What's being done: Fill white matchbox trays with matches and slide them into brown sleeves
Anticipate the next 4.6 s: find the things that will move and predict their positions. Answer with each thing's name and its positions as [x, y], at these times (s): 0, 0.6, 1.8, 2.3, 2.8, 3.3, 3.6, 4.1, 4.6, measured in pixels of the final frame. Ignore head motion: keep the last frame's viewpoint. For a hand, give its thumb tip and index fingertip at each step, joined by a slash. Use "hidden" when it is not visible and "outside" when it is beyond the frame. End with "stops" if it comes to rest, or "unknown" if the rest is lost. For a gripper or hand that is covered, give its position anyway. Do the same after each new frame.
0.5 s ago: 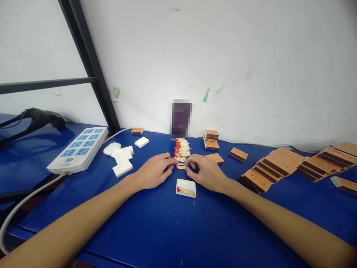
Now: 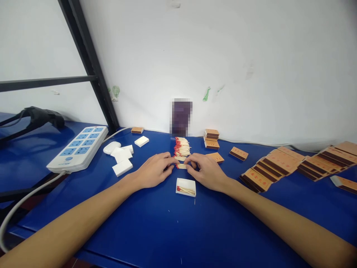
right hand: [188, 165]/[186, 168] [188, 166]/[184, 167] [188, 164]/[181, 162] [188, 164]/[182, 162] [190, 164]/[186, 166] [189, 163]/[182, 161] [190, 163]/[183, 162] [192, 163]/[188, 166] [195, 166]/[190, 166]

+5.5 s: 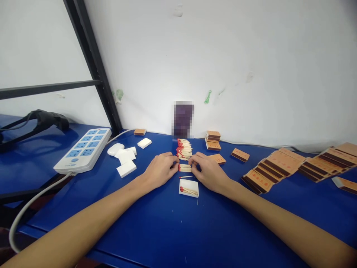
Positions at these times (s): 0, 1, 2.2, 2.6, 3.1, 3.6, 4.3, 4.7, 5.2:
left hand: [178, 163]/[179, 166] [175, 166]/[182, 163] [184, 170]/[183, 169] [184, 170]/[183, 170] [183, 169]/[179, 170] [183, 168]/[180, 167] [181, 168]/[177, 169] [175, 169]/[177, 169] [181, 168]/[178, 171]
right hand: [194, 164]/[190, 167] [188, 176]/[190, 177] [191, 165]/[190, 163] [186, 171]/[187, 172] [186, 170]/[189, 172] [187, 169]/[188, 168] [187, 169]/[189, 168] [186, 170]/[188, 171] [186, 170]/[191, 174]

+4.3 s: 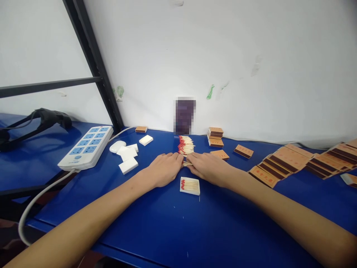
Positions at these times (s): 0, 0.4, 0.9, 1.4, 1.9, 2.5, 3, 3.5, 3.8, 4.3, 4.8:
small bunch of red-tipped matches: [186, 164] [186, 164] [186, 166] [186, 166] [187, 165] [187, 163] [191, 178] [190, 181] stops
left hand: [182, 165]/[179, 165] [177, 165]/[178, 166] [183, 165]/[179, 167] [187, 170]/[183, 166] [185, 166]/[180, 165] [184, 165]/[180, 164] [190, 182]/[182, 185] [188, 192]/[184, 179] [186, 189]/[184, 180] [187, 187]/[185, 180] [188, 189]/[187, 180]
right hand: [189, 166]/[191, 165] [187, 166]/[190, 168] [188, 167]/[193, 171] [190, 166]/[192, 170] [187, 165]/[193, 168] [188, 164]/[192, 166] [195, 180]/[203, 185] [198, 182]/[195, 182] [198, 181]/[195, 183] [199, 180]/[202, 183] [201, 183]/[202, 185]

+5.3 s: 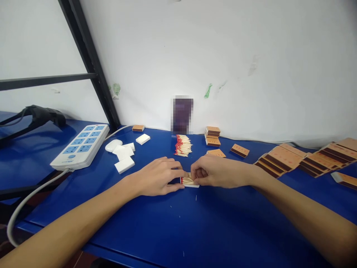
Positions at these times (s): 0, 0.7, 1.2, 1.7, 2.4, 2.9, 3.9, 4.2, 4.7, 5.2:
left hand: [184, 187]/[185, 179] [183, 185]/[183, 181] [181, 182]/[187, 177] [182, 184]/[184, 178] [180, 181]/[187, 179] [177, 161]/[180, 154] [174, 163]/[177, 157] [176, 163]/[178, 152] stops
right hand: [197, 182]/[200, 186] [194, 178]/[199, 179] [190, 175]/[194, 177] [190, 174]/[194, 178] [188, 152]/[187, 156] [188, 157]/[187, 160] [188, 158]/[186, 161] [187, 158]/[184, 158] stops

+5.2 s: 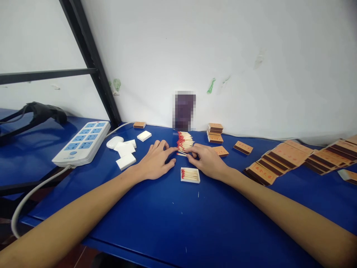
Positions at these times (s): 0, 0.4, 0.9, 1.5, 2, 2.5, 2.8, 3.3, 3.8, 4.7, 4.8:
right hand: [188, 155]/[185, 155] [187, 155]/[185, 155] [188, 155]/[184, 155] [192, 152]/[189, 154] [192, 153]/[187, 154] [193, 152]/[188, 153] [194, 150]/[192, 153] [193, 151]/[192, 154] [193, 151]/[194, 153] [190, 152]/[190, 156] [190, 151]/[191, 155]

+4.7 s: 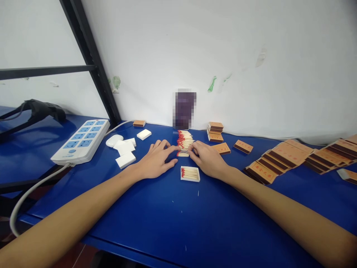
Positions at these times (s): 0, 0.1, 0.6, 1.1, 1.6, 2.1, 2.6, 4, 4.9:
right hand: [191, 151]/[191, 155] [190, 150]/[191, 154] [191, 153]/[188, 155] [188, 154]/[186, 162] [187, 154]/[190, 165] [188, 152]/[190, 163] [189, 149]/[190, 160] [190, 152]/[185, 151] [189, 154]/[183, 152]

